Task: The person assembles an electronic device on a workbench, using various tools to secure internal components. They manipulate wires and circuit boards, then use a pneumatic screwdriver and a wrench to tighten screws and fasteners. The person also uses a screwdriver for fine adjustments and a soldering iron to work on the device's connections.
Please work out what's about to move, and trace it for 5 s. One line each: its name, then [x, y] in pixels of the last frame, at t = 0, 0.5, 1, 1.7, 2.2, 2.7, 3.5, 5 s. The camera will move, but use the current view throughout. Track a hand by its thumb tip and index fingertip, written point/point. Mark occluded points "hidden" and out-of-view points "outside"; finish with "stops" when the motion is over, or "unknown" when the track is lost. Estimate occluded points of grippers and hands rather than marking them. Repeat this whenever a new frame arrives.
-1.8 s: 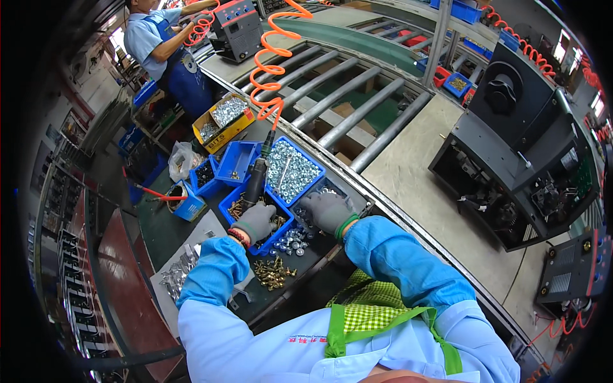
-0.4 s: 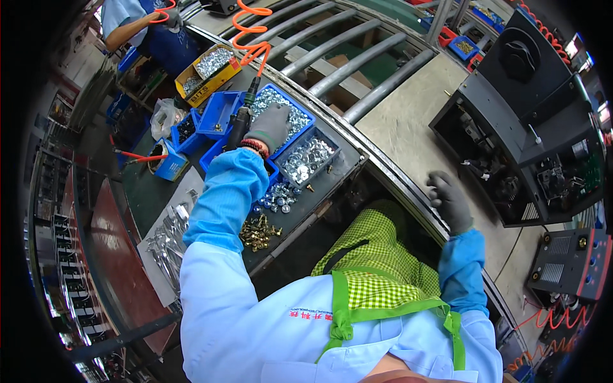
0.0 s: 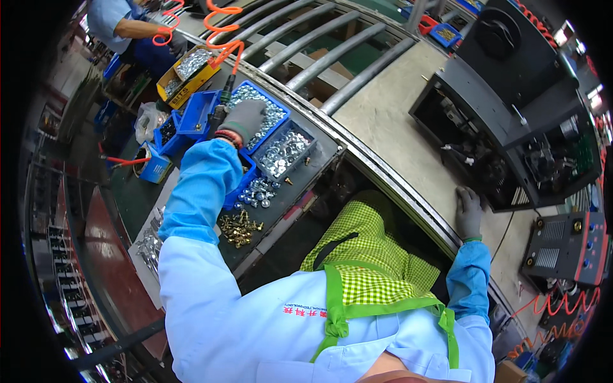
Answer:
brass bolt: hidden [459, 195] [456, 194] [500, 196] hidden hidden hidden hidden
left hand: [259, 115]/[257, 112] [232, 107]/[231, 103] [401, 147]/[409, 141] [506, 189]/[520, 180] [522, 156]/[534, 147] [523, 153]/[534, 145] [525, 151]/[535, 149] [490, 186]/[492, 180]
right hand: [460, 198]/[460, 189] [462, 208]/[472, 192] [462, 200]/[462, 191] [499, 202]/[496, 194] [497, 175]/[499, 173] [487, 171]/[492, 172] [494, 175]/[499, 169] [504, 172]/[515, 166]

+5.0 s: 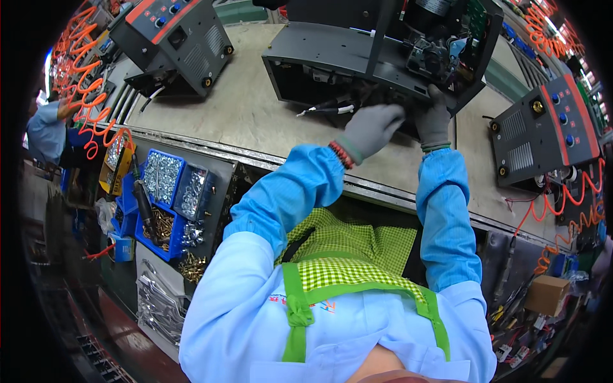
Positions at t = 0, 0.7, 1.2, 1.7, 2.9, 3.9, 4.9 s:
left hand: [397, 122]/[397, 115] [440, 78]/[444, 70] [393, 135]/[395, 123] [382, 144]/[377, 138] [441, 81]/[452, 65] [446, 95]/[454, 78] [444, 96]/[454, 80]
right hand: [416, 100]/[426, 86] [393, 115]/[433, 82] [413, 96]/[420, 87] [413, 99]/[423, 88] [413, 101]/[426, 85] [409, 102]/[417, 92] [406, 101]/[419, 86]

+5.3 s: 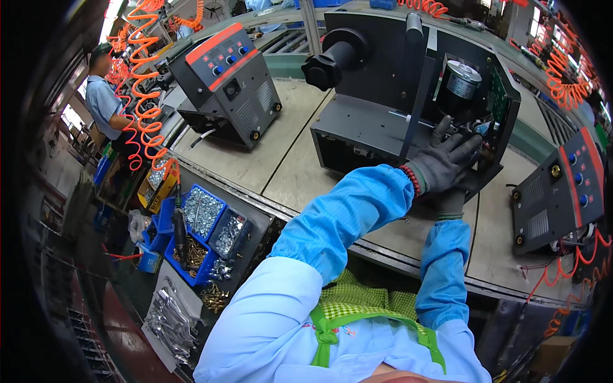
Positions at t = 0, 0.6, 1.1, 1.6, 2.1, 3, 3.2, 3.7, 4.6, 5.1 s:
left hand: [464, 175]/[473, 158] [465, 174]/[472, 161] [462, 172]/[465, 158] [457, 175]/[458, 160] [457, 176]/[458, 162] [462, 175]/[461, 162] [462, 174]/[460, 162] [463, 173]/[463, 161] [464, 170]/[470, 155] [458, 167]/[465, 147]

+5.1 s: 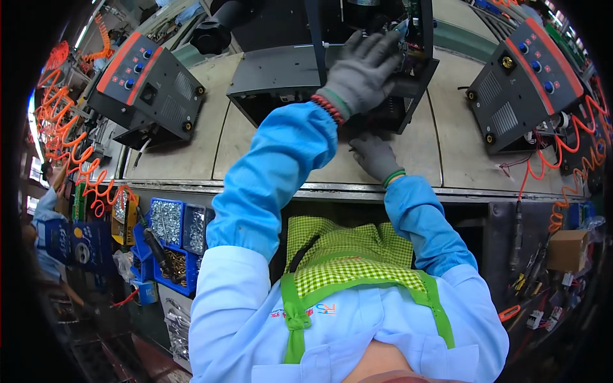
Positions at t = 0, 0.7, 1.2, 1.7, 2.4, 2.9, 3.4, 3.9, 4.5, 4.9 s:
left hand: [390, 78]/[391, 55] [361, 78]/[363, 62] [363, 71]/[365, 62] [362, 72]/[367, 59] [352, 144]/[351, 140] [356, 122]/[354, 113] [366, 70]/[366, 62] [366, 73]/[363, 64] [359, 75]/[357, 69] [358, 141]/[358, 130]
right hand: [355, 156]/[352, 146] [360, 110]/[363, 98] [360, 107]/[366, 103] [349, 100]/[352, 90] [381, 79]/[369, 73] [378, 80]/[360, 74] [366, 87]/[353, 81] [369, 85]/[357, 76] stops

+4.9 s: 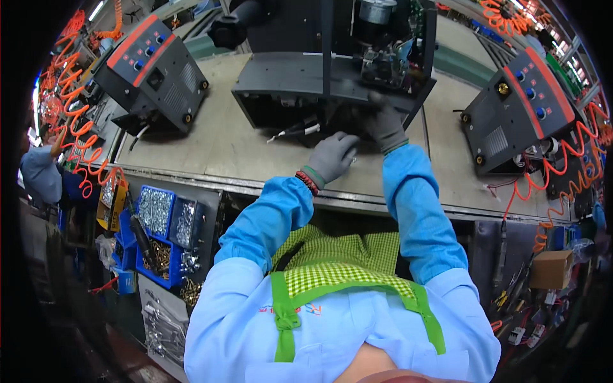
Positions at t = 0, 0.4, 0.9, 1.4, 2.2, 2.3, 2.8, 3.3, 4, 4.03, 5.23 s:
left hand: [355, 151]/[356, 141] [356, 162]/[353, 158] [349, 132]/[350, 123] [368, 83]/[367, 77] [363, 91]/[365, 79] [366, 90]/[365, 81] [375, 92]/[367, 84] [381, 94]/[376, 87] stops
right hand: [371, 97]/[361, 93] [371, 98]/[361, 95] [365, 99]/[357, 95] [354, 113]/[356, 98] [350, 115]/[353, 100] [358, 114]/[353, 103] [348, 118]/[348, 108] [355, 113]/[356, 99] [358, 109]/[359, 97] stops

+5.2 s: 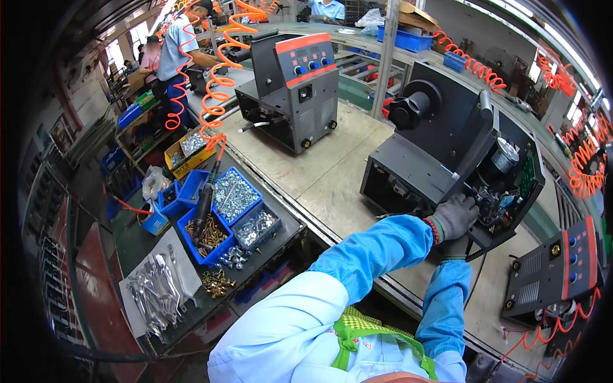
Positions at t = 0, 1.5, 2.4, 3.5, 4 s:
pneumatic ratchet wrench: outside outside outside [446, 314] [431, 270]
left hand: [474, 220]/[472, 212] [440, 189]/[459, 186] [446, 193]/[460, 187] [455, 202]/[464, 195] [455, 199]/[469, 196]
right hand: [443, 220]/[448, 211] outside outside [444, 305]/[435, 310] [442, 240]/[434, 245]

